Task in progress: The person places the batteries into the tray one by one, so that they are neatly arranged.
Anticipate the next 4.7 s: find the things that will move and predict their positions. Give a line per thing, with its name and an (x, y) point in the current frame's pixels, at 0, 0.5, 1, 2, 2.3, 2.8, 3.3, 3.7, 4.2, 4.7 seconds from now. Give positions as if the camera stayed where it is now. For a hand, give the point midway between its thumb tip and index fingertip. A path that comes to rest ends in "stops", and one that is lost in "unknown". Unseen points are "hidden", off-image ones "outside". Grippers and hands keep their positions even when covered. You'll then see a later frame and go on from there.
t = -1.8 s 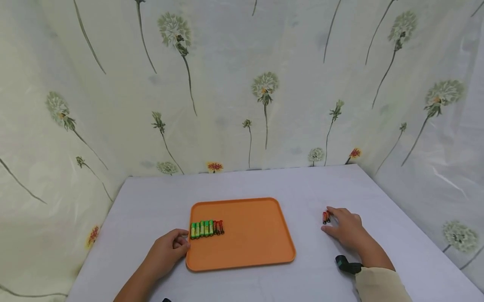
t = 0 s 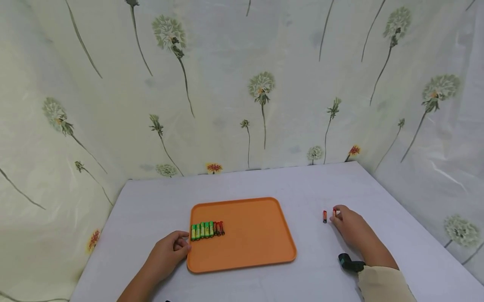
small red and black battery: (334, 214) (327, 211) (317, 205) (283, 198) (272, 201) (257, 202) (243, 207) (233, 209) (225, 220) (223, 226)
right hand: (338, 212) (331, 210) (321, 205) (288, 196) (278, 199) (263, 201) (250, 206) (240, 210) (233, 220) (231, 224)

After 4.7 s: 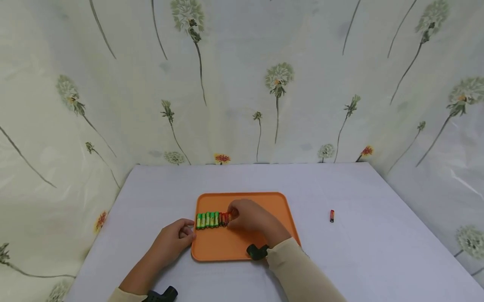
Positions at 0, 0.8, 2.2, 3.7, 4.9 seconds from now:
right hand: (237, 217) (237, 219) (238, 218) (287, 203) (329, 212)

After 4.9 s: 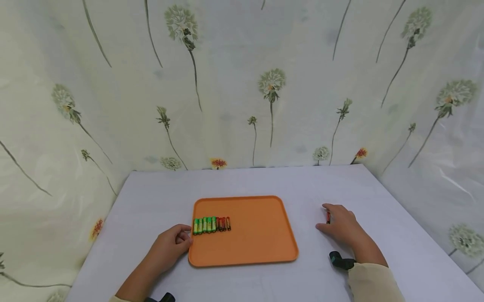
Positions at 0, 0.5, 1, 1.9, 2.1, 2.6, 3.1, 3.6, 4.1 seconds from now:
small red and black battery: (328, 217) (328, 217) (329, 217) (329, 215) (327, 214) (318, 211) (296, 204) (276, 196) (258, 197)
right hand: (325, 213) (329, 215) (331, 216) (330, 213) (328, 212) (320, 209) (300, 202) (280, 194) (263, 196)

